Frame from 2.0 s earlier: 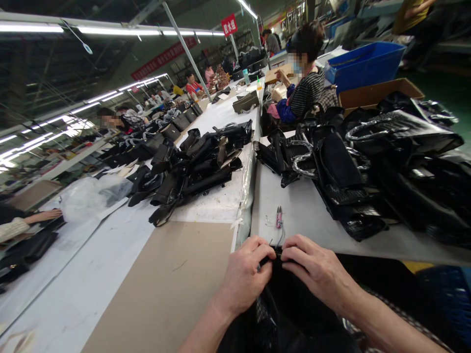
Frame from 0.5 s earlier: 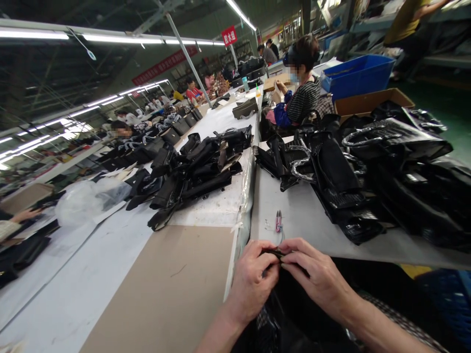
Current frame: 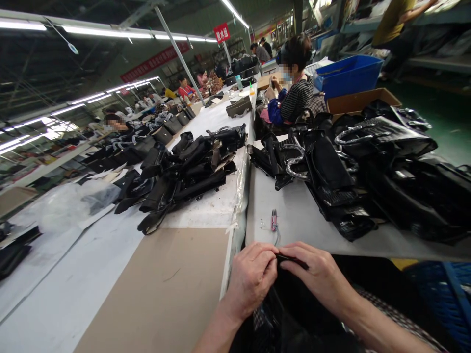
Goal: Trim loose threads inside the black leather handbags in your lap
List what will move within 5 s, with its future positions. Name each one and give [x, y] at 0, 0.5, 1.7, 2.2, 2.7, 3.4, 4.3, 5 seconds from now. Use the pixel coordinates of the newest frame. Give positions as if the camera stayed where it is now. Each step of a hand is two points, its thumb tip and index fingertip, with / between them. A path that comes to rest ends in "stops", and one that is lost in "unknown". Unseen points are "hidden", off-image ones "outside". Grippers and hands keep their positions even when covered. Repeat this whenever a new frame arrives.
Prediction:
black leather handbag: [288, 314] [290, 315] [286, 316] [286, 316] [289, 319] [289, 320] [288, 345] [289, 334]
left hand: [274, 259]/[281, 262] [273, 260]/[278, 268] [265, 266]/[273, 265] [261, 266]/[266, 264] [260, 269]/[267, 267] [260, 269]/[262, 257] [253, 279]/[259, 277] [258, 272]/[265, 274]
right hand: [285, 261]/[276, 257] [285, 260]/[277, 265] [282, 261]/[282, 266] [278, 261]/[279, 268] [279, 263]/[267, 251] [277, 260]/[268, 257] [273, 273]/[263, 269] [274, 268]/[271, 277]

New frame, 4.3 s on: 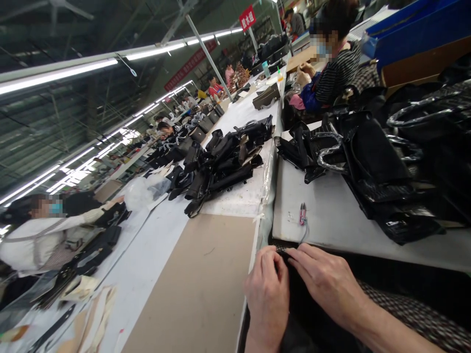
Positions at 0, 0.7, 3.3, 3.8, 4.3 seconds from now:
black leather handbag: [305, 319] [308, 311] [292, 290] [288, 280] [290, 317]
left hand: [275, 260]/[281, 259] [280, 255]/[286, 258] [285, 269]/[286, 264] [284, 270]/[287, 261] [285, 259]/[285, 262]
right hand: [294, 259]/[285, 254] [296, 254]/[293, 262] unknown

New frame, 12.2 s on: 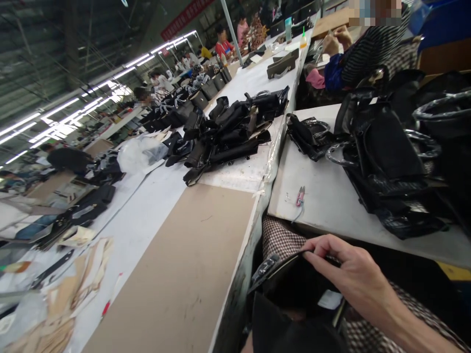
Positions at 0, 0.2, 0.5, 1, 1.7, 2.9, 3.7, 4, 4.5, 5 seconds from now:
black leather handbag: [294, 306] [285, 311] [284, 309] [291, 308] [291, 295] [296, 284] [343, 288] [321, 291] [289, 277] [288, 277]
right hand: [307, 254]/[320, 266] [305, 259]/[318, 273] [302, 257]/[313, 270] [303, 258]/[313, 270] [308, 258]/[306, 253] unknown

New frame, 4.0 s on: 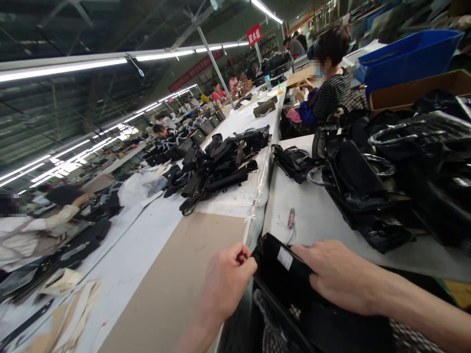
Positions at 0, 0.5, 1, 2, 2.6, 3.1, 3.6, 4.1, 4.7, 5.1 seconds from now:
black leather handbag: [298, 306] [273, 298] [274, 299] [275, 299] [267, 303] [266, 302] [265, 310] [269, 309] [271, 307] [274, 306]
left hand: [249, 264]/[251, 272] [251, 250]/[254, 244] [259, 253]/[255, 258] [259, 246]/[259, 255] [254, 256]/[252, 263] [252, 256]/[250, 266] [255, 260]/[238, 258] [248, 276]/[244, 280] [250, 269]/[249, 279] [252, 271]/[252, 282]
right hand: [323, 274]/[302, 273] [298, 277]/[275, 265] [295, 277]/[281, 257] [288, 271]/[276, 263] [269, 261]/[278, 277] [270, 265]/[278, 280] [267, 273]/[265, 272] [258, 260]/[250, 258] [258, 260]/[256, 261] [258, 261]/[253, 264]

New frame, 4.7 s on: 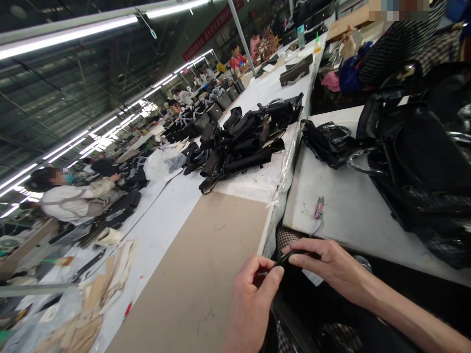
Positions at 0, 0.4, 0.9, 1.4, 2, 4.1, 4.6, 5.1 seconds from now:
black leather handbag: [308, 316] [311, 316] [314, 327] [315, 331] [338, 345] [310, 306] [309, 295] [313, 292]
left hand: [281, 268]/[278, 277] [283, 269]/[282, 280] [284, 270]/[281, 280] [277, 283]/[281, 273] [292, 285]/[296, 275] [278, 294]/[286, 278] [279, 255]/[287, 257] [306, 272]/[306, 255]
right hand: [290, 257]/[284, 255] [290, 259]/[282, 260] [289, 265]/[287, 269] [292, 266]/[280, 262] [303, 283]/[284, 276] unknown

